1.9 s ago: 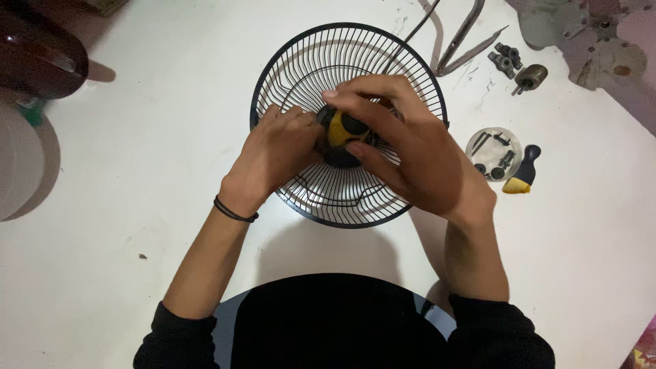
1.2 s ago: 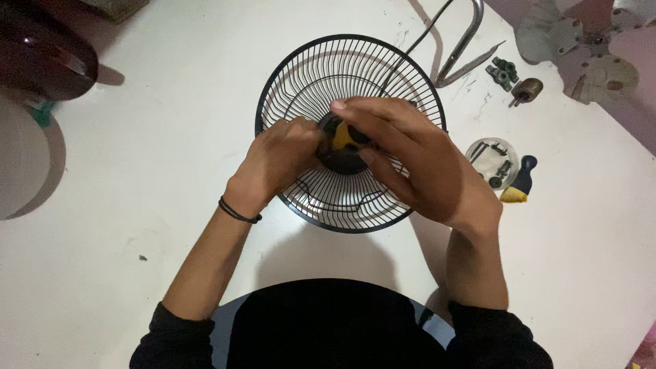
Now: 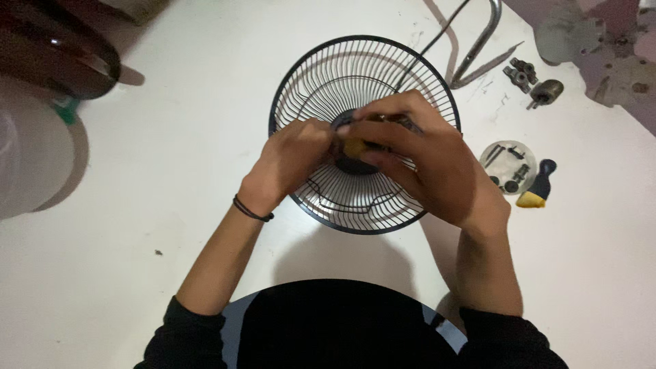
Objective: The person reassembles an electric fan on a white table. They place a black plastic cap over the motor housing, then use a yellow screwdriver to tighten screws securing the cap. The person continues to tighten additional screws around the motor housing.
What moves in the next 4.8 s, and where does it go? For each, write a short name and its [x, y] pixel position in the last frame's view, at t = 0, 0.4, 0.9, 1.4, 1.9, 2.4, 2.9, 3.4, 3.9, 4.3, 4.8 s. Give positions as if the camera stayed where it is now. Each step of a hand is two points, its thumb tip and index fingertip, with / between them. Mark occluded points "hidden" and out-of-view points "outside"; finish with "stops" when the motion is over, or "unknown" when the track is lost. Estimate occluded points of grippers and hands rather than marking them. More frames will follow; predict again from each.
right hand: [363, 159]/[347, 132] [370, 157]/[343, 115] [372, 158]/[345, 116] [377, 162]/[349, 121] [370, 163]/[343, 126] [372, 162]/[344, 131] [377, 163]/[350, 132] [370, 166]/[344, 133] [369, 159]/[340, 122] [370, 164]/[344, 131] [361, 169]/[349, 134]

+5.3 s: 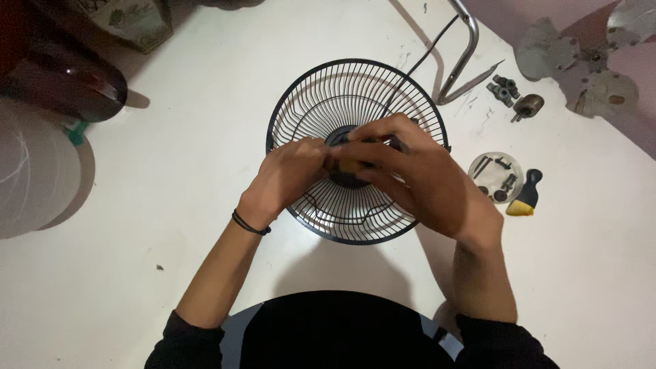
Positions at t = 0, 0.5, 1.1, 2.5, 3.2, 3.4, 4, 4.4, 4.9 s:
left hand: [328, 166]/[319, 163] [325, 168]/[321, 165] [325, 168]/[323, 158] [316, 179]/[333, 142] [311, 176]/[334, 142] [311, 176]/[334, 139] [328, 180]/[343, 139] [337, 177]/[347, 148] [342, 178]/[349, 142]
right hand: [360, 177]/[342, 155] [365, 175]/[337, 125] [360, 181]/[329, 143] [363, 185]/[344, 157] [358, 171]/[334, 131] [358, 173]/[334, 132] [354, 173]/[340, 138] [359, 175]/[340, 128] [354, 185]/[343, 141]

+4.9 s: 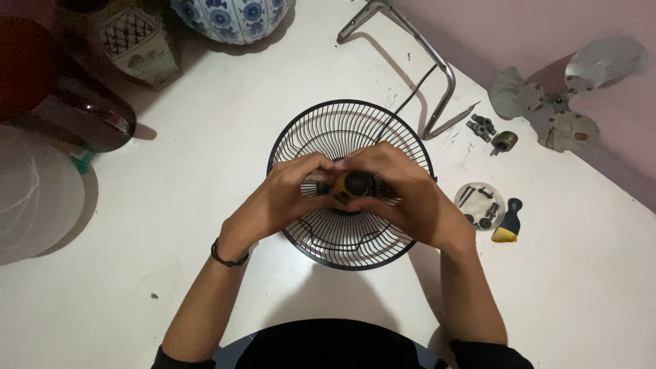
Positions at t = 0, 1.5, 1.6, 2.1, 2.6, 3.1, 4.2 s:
left hand: [338, 205]/[345, 171] [336, 206]/[340, 183] [336, 206]/[338, 183] [338, 205]/[340, 182] [344, 213]/[350, 188] [348, 210]/[341, 185] [339, 208]/[343, 185]
right hand: [350, 211]/[341, 170] [360, 207]/[339, 180] [358, 208]/[343, 181] [366, 213]/[346, 178] [359, 215]/[344, 186] [357, 209]/[345, 178] [353, 217]/[344, 178]

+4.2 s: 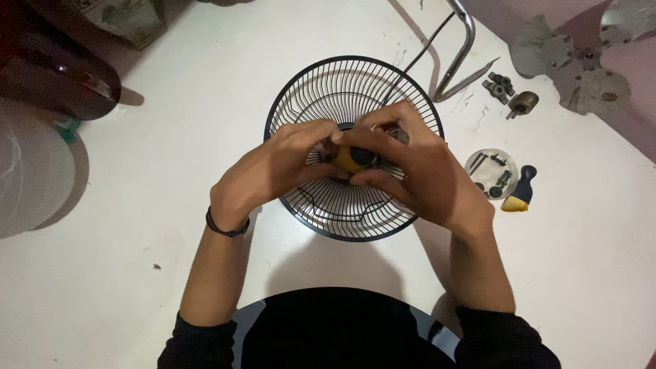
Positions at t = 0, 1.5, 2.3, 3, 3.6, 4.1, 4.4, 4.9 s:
left hand: [337, 174]/[340, 148] [327, 183]/[334, 158] [327, 183]/[341, 149] [330, 184]/[345, 144] [328, 185]/[340, 154] [322, 178]/[339, 153] stops
right hand: [351, 183]/[340, 139] [361, 166]/[336, 130] [357, 174]/[341, 145] [362, 174]/[337, 136] [361, 173]/[334, 135] [363, 178]/[339, 141] [364, 170]/[338, 139] [363, 172]/[338, 135]

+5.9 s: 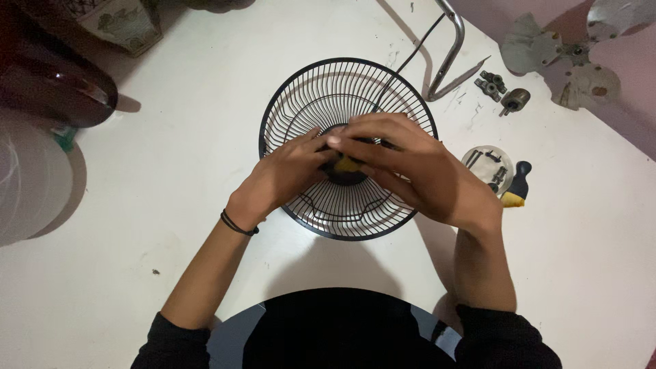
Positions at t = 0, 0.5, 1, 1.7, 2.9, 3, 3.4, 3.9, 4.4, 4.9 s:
right hand: [361, 174]/[332, 143] [360, 172]/[331, 142] [359, 178]/[342, 152] [358, 182]/[337, 154] [361, 171]/[337, 137] [363, 172]/[340, 141] [367, 170]/[342, 141] [364, 170]/[338, 141] [349, 184]/[341, 156] [349, 181]/[340, 153]

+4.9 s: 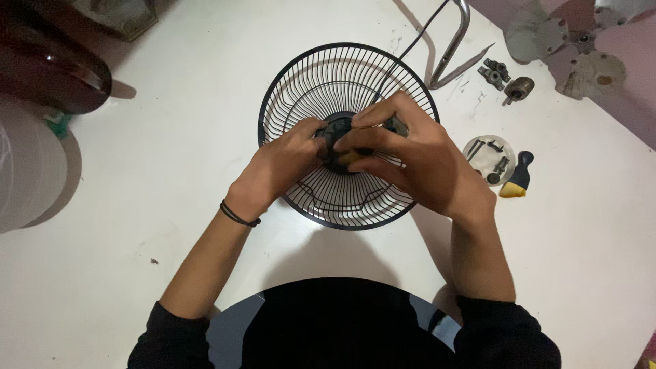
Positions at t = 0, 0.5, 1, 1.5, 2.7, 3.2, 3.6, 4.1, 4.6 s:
left hand: [320, 157]/[322, 144] [323, 170]/[330, 138] [322, 171]/[336, 141] stops
right hand: [348, 170]/[339, 141] [356, 162]/[333, 128] [368, 161]/[332, 131] [365, 153]/[334, 114] [358, 164]/[336, 130] [359, 168]/[332, 129] [362, 163]/[334, 133] [363, 169]/[341, 128] [361, 166]/[336, 136]

